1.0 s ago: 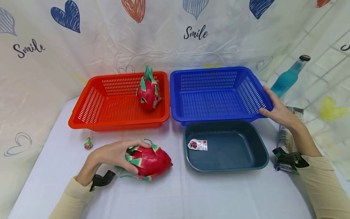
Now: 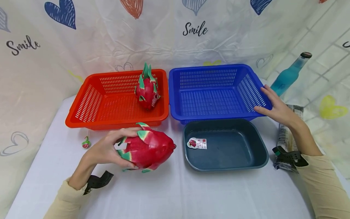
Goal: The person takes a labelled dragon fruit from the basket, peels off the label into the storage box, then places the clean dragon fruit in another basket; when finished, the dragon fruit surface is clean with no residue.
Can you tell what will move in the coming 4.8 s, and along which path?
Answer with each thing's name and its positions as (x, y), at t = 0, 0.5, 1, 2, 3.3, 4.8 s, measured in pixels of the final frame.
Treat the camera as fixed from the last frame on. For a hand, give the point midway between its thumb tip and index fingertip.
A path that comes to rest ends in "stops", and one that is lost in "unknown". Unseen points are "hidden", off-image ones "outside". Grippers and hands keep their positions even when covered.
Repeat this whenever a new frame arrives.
red dragon fruit with green tips: (148, 148) (163, 121) (187, 87) (228, 72) (231, 82) (229, 91)
left hand: (141, 150) (158, 122) (182, 88) (231, 72) (240, 80) (227, 73)

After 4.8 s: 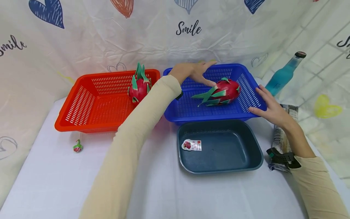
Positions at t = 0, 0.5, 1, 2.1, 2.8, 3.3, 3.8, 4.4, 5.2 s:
labelled red dragon fruit: (139, 89) (139, 89) (139, 89) (139, 89) (139, 89) (139, 89) (139, 89) (133, 97) (129, 101)
left hand: (222, 73) (213, 66) (200, 72) (148, 96) (95, 106) (82, 109) (78, 112) stops
right hand: (259, 97) (259, 97) (259, 96) (246, 88) (185, 97) (146, 91) (130, 71) (133, 78) (128, 86)

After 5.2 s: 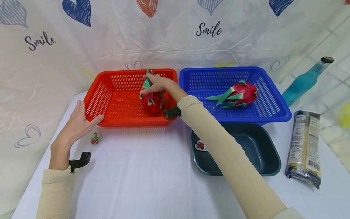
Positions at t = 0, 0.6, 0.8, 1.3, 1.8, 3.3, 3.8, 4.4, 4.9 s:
labelled red dragon fruit: (151, 98) (151, 99) (151, 99) (149, 96) (144, 92) (153, 127) (153, 135) (160, 142) (161, 148)
right hand: (146, 84) (148, 85) (147, 86) (144, 87) (140, 84) (153, 122) (153, 132) (153, 131) (156, 138)

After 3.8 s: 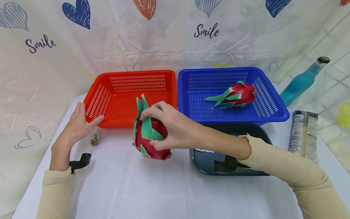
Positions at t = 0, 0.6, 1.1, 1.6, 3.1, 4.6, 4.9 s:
labelled red dragon fruit: (151, 135) (158, 142) (160, 148) (160, 150) (153, 167) (156, 163) (156, 162)
right hand: (151, 132) (151, 131) (154, 138) (158, 148) (153, 170) (160, 160) (159, 157)

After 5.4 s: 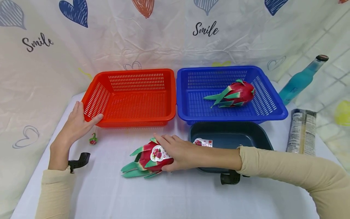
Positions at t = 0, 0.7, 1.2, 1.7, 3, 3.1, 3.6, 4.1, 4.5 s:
left hand: (95, 108) (102, 105) (152, 147) (156, 154) (161, 155) stops

